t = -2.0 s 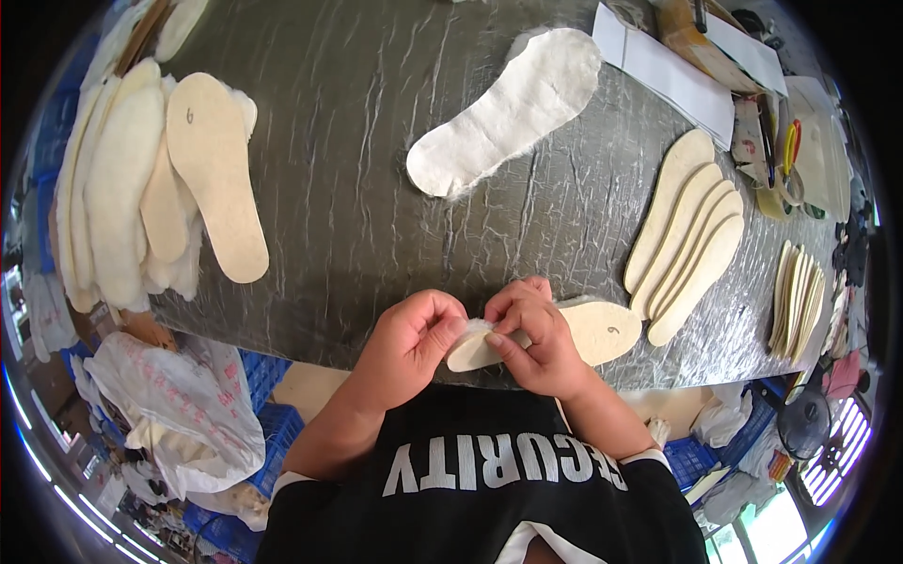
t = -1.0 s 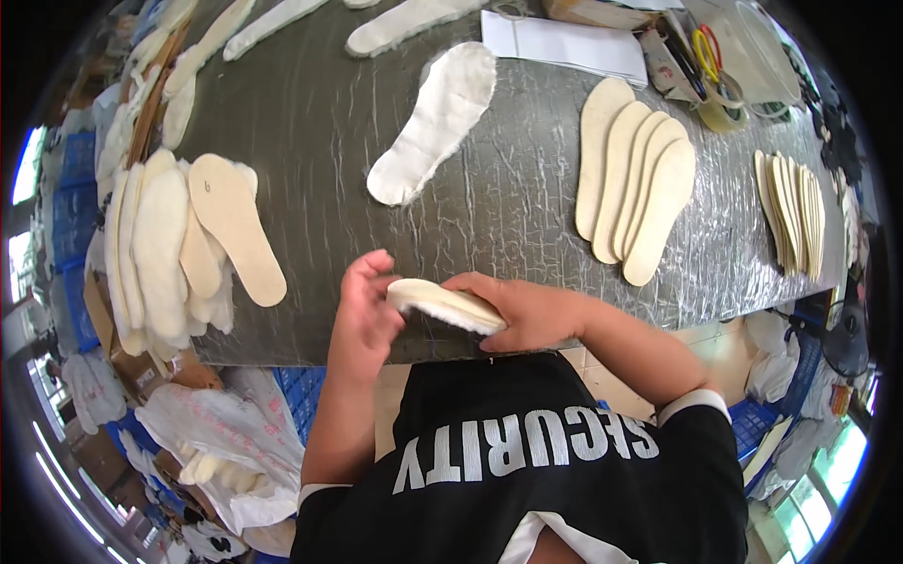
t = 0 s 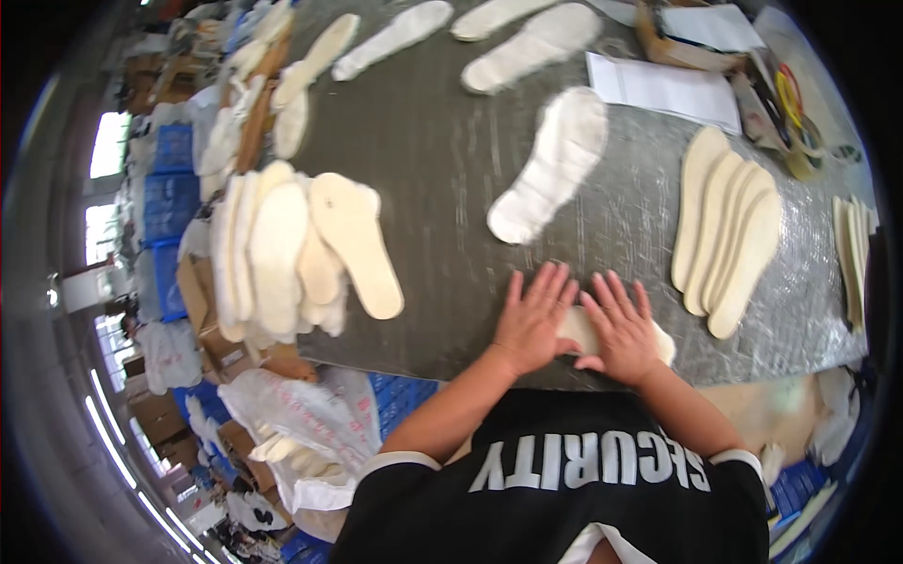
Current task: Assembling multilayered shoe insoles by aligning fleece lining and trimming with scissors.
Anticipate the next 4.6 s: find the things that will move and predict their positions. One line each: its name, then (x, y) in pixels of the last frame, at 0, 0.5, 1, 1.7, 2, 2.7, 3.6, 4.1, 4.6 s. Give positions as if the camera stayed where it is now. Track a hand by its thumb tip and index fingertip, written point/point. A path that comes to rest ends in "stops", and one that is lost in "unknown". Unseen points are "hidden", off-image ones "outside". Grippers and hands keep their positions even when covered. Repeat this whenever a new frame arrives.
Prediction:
felt insole with fleece lining: (581, 331) (566, 328) (358, 242) stops
white fleece lining: (553, 164) (553, 164) (541, 162) (538, 196) (536, 189) stops
white fleece lining: (532, 48) (532, 48) (532, 48) (532, 48) (530, 45) (579, 324) (646, 360) (697, 402) (697, 402)
beige felt insole: (748, 262) (748, 262) (748, 262) (748, 262) (748, 262) (748, 262) (748, 262) (754, 243) (736, 292)
left hand: (576, 347)/(569, 284) (527, 351)/(515, 331) (474, 207)/(464, 195) (438, 157)/(442, 151) (460, 84)/(467, 89) (433, 334)/(443, 317) (544, 335)/(556, 323) (686, 295)/(701, 282) (740, 196)/(769, 237)
right hand: (572, 367)/(586, 296) (615, 324)/(625, 279) (580, 336)/(583, 320) (595, 262)/(600, 244) (598, 299)/(600, 287) (614, 281)/(621, 255) (700, 320)/(722, 303) (760, 279)/(760, 278) (694, 382)/(707, 374)

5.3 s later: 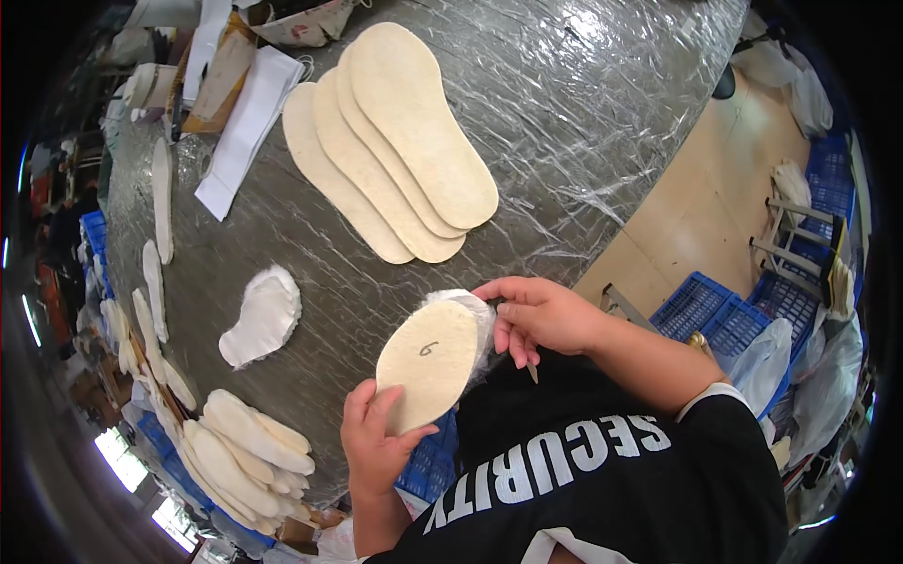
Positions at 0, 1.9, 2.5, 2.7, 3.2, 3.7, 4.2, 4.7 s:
white fleece lining: (477, 327) (406, 343) (417, 348) (416, 346) (401, 366) (361, 395) (364, 402) (368, 404)
beige felt insole: (425, 367) (439, 369) (431, 371) (427, 369) (411, 385) (373, 400) (363, 417) (367, 413)
left hand: (440, 433)/(393, 392) (452, 425)/(416, 379) (411, 387)/(399, 383) (410, 381)/(399, 380) (389, 399)/(376, 392) (349, 408)/(358, 401) (375, 396)/(386, 398) (377, 396)/(392, 393)
right hand: (501, 313)/(474, 302) (496, 392)/(441, 329) (502, 388)/(453, 336) (500, 389)/(453, 332) (478, 404)/(416, 365) (389, 403)/(380, 399) (386, 391)/(389, 386) (389, 385)/(388, 379)

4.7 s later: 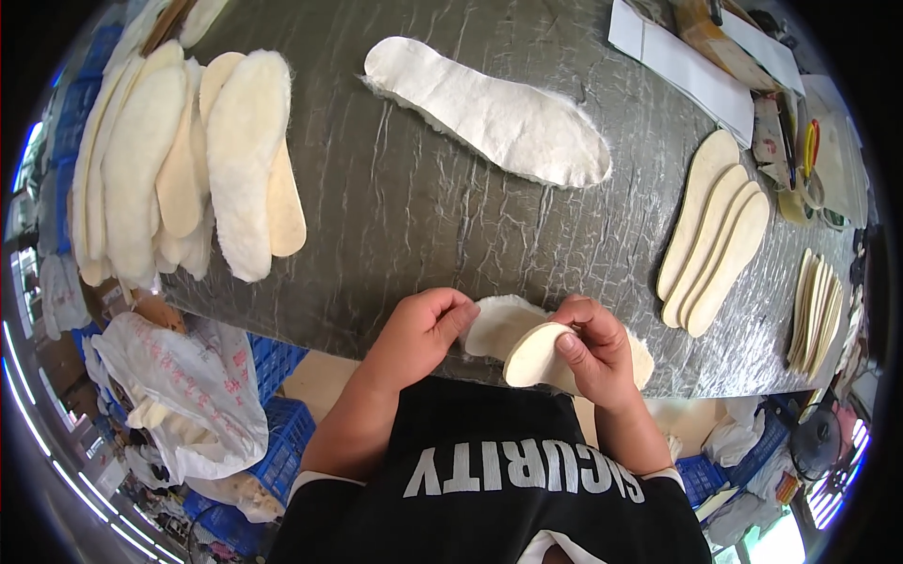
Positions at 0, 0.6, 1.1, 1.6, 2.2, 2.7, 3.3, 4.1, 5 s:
white fleece lining: (497, 323) (501, 325) (503, 329) (505, 330) (525, 313) (528, 315) (534, 319) (527, 337) (525, 375)
beige felt insole: (553, 357) (556, 354) (555, 356) (556, 353) (552, 353) (550, 357) (556, 356) (532, 357) (519, 342)
left hand: (470, 309)/(472, 316) (472, 320)/(470, 327) (477, 323)/(478, 325) (484, 300)/(496, 306) (503, 308)/(512, 310) (505, 315)/(515, 314) (495, 324)/(498, 326) (452, 345)/(433, 308) (491, 340)/(504, 312)
right hand: (552, 339)/(547, 330) (562, 333)/(557, 318) (562, 336)/(557, 320) (559, 334)/(553, 321) (556, 333)/(562, 315) (554, 332)/(561, 316) (529, 338)/(554, 317) (507, 363)/(521, 326) (557, 381)/(515, 315)

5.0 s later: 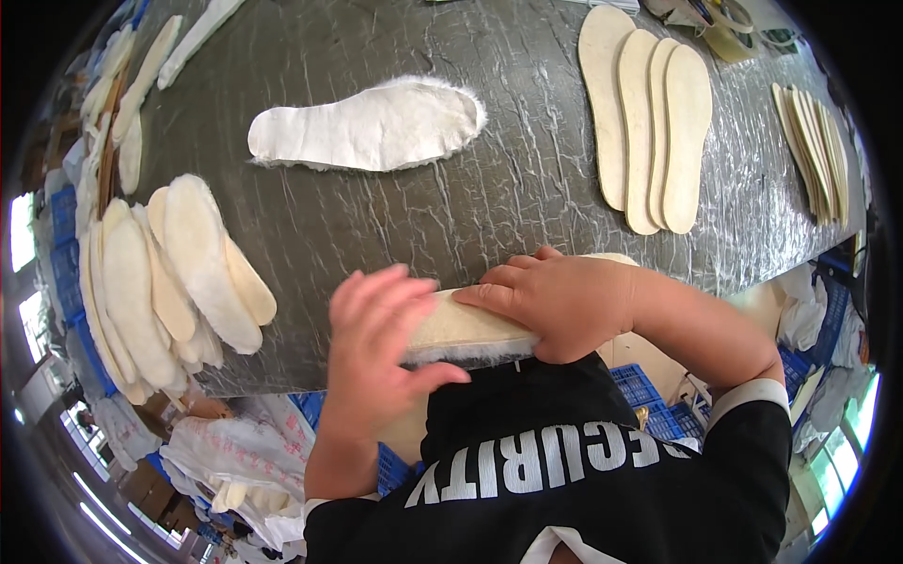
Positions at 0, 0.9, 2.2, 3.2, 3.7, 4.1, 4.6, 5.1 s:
white fleece lining: (480, 351) (455, 250) (462, 249) (544, 267) (595, 280) (591, 338) (578, 364) (574, 353)
beige felt insole: (483, 319) (486, 280) (465, 280) (542, 261) (571, 299) (577, 361) (565, 373) (557, 363)
left hand: (438, 329)/(432, 299) (468, 322)/(463, 313) (447, 307)/(426, 236) (497, 333)/(478, 264) (562, 368)/(537, 296) (568, 360)/(583, 351) (552, 377)/(565, 377) (553, 360)/(559, 354)
right hand: (540, 342)/(468, 294) (495, 324)/(471, 254) (490, 338)/(475, 257) (522, 325)/(509, 310) (596, 274)/(582, 271) (575, 318)/(559, 319) (549, 333)/(535, 343) (544, 326)/(537, 340)

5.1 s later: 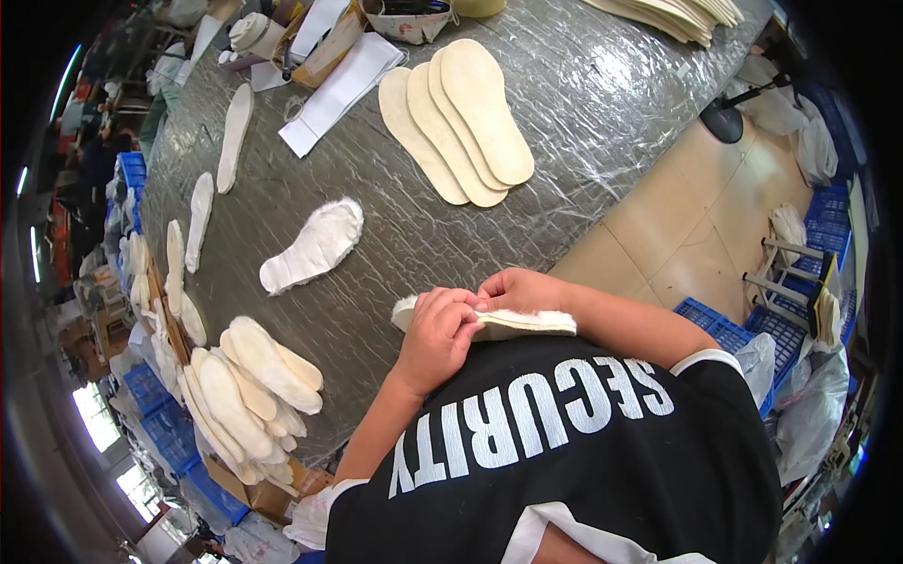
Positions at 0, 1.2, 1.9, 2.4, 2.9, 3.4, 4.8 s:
white fleece lining: (501, 314) (485, 293) (486, 295) (482, 285) (477, 276) hidden hidden
beige felt insole: (491, 327) (491, 317) (487, 318) (462, 280) (490, 290) (252, 368) (262, 377)
beige felt insole: (487, 111) (487, 111) (487, 111) (487, 111) (487, 111) (487, 111) (527, 74)
left hand: (477, 326)/(470, 319) (478, 306)/(478, 302) (477, 309)/(472, 300) (460, 277)/(441, 235) (466, 306)/(460, 293) (268, 381)/(268, 376) (231, 185)/(231, 183)
right hand: (472, 307)/(477, 319) (495, 300)/(495, 298) (495, 306)/(498, 295) (475, 293)/(459, 252) (505, 238)/(496, 214) (484, 214)/(480, 184) (599, 100)/(592, 85)

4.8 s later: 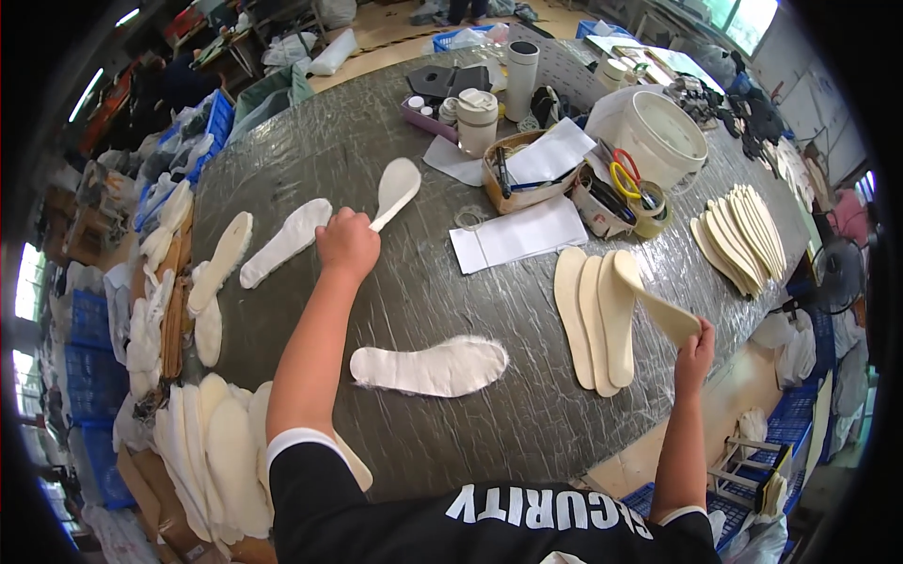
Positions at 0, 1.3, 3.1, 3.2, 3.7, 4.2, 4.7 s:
white fleece lining: (394, 193) (538, 460) (532, 435) (533, 435) (540, 419) (545, 416) hidden
beige felt insole: (657, 300) (559, 446) (531, 427) stops
left hand: (362, 235)/(361, 233) (458, 474)/(474, 428) (484, 473)/(484, 440) (484, 474)/(484, 440) (489, 475)/(486, 440) (490, 476)/(485, 438) (501, 476)/(492, 435)
right hand: (689, 336)/(688, 322) (559, 490)/(566, 489) (552, 414)/(532, 403) (551, 414)/(532, 402) (553, 413)/(533, 402) (553, 418)/(541, 399) (529, 462)/(511, 414)

